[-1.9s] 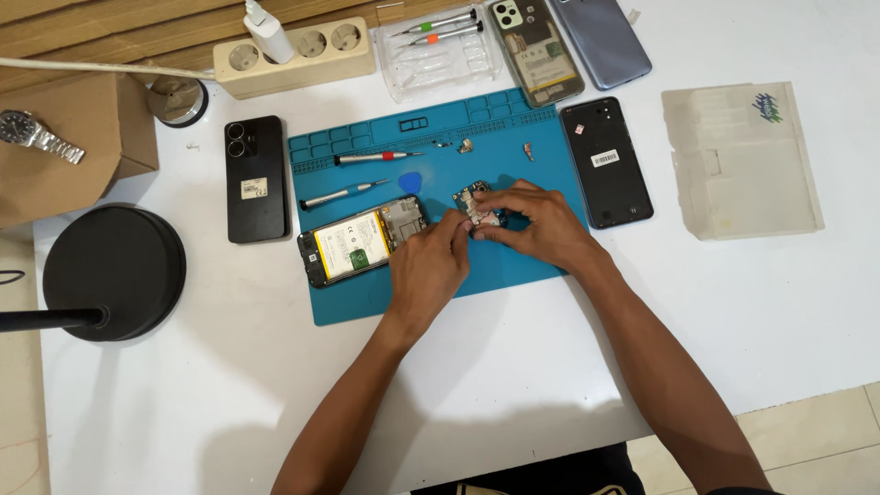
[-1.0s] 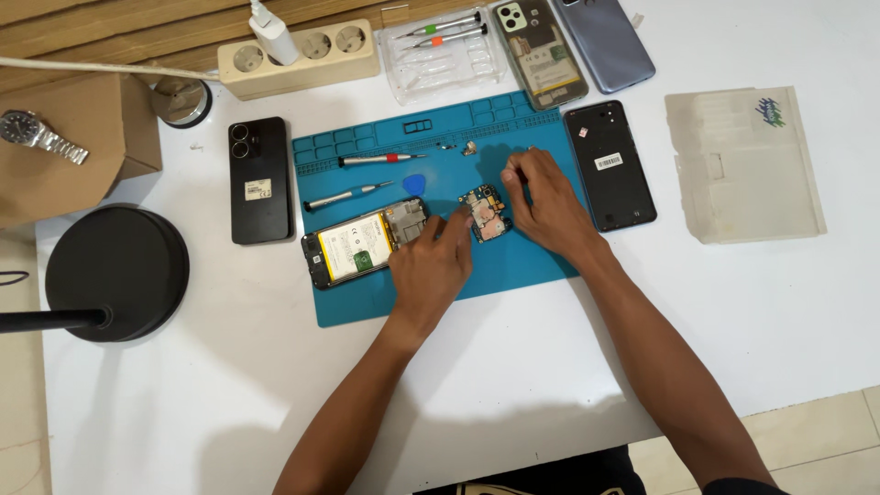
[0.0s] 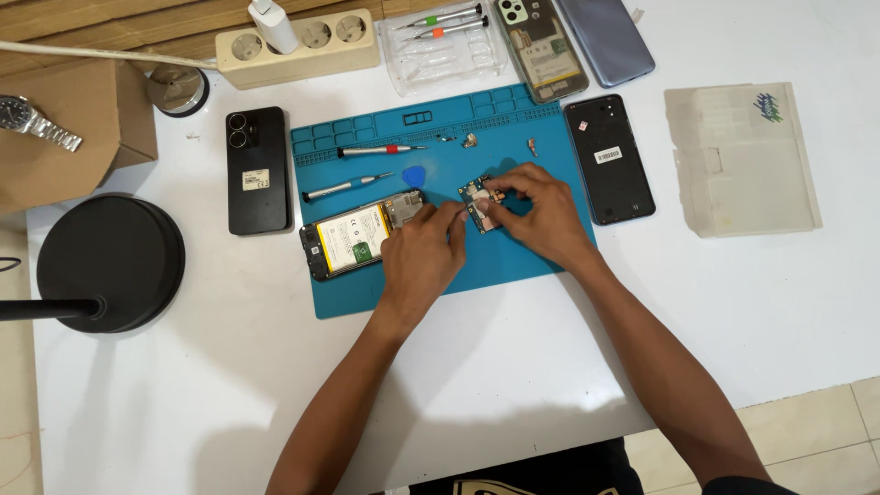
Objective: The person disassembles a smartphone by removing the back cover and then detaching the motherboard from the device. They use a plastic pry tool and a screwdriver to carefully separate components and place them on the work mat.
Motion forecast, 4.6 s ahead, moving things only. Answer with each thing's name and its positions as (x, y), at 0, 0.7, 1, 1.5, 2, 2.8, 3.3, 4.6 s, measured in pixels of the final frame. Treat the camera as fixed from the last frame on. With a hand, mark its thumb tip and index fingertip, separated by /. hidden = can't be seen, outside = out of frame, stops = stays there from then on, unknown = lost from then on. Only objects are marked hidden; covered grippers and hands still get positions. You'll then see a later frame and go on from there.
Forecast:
left hand: (462, 215)/(459, 212) (454, 231)/(466, 209) (453, 236)/(466, 212) (455, 234)/(466, 213) (460, 227)/(468, 213) (457, 227)/(466, 213) (455, 216)/(450, 215) (460, 233)/(467, 225)
right hand: (478, 207)/(486, 186) (480, 222)/(481, 192) (479, 221)/(482, 193) (480, 219)/(481, 191) (481, 221)/(481, 191) (481, 221)/(482, 192) (484, 239)/(479, 186) (481, 241)/(472, 209)

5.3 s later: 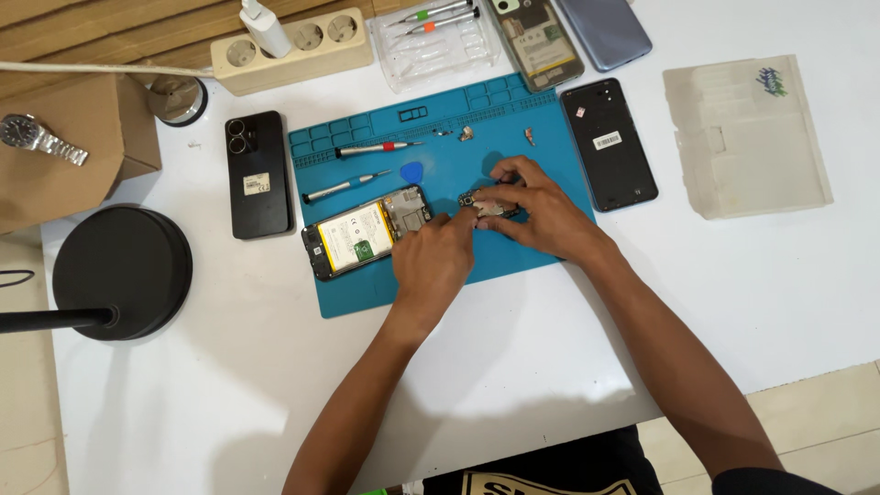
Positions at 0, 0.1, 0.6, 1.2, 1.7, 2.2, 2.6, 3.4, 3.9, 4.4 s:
left hand: (463, 223)/(469, 217) (463, 223)/(466, 220) (466, 223)/(462, 222) (459, 228)/(462, 224) (490, 224)/(489, 214) (475, 228)/(488, 208) (474, 224)/(485, 209) (480, 222)/(487, 208) (477, 223)/(476, 218) (478, 230)/(477, 227)
right hand: (479, 232)/(472, 198) (478, 232)/(482, 189) (485, 239)/(486, 186) (490, 235)/(492, 200) (521, 204)/(512, 181) (508, 219)/(506, 194) (512, 218)/(509, 192) (510, 217)/(506, 191) (507, 231)/(493, 190) (508, 236)/(498, 204)

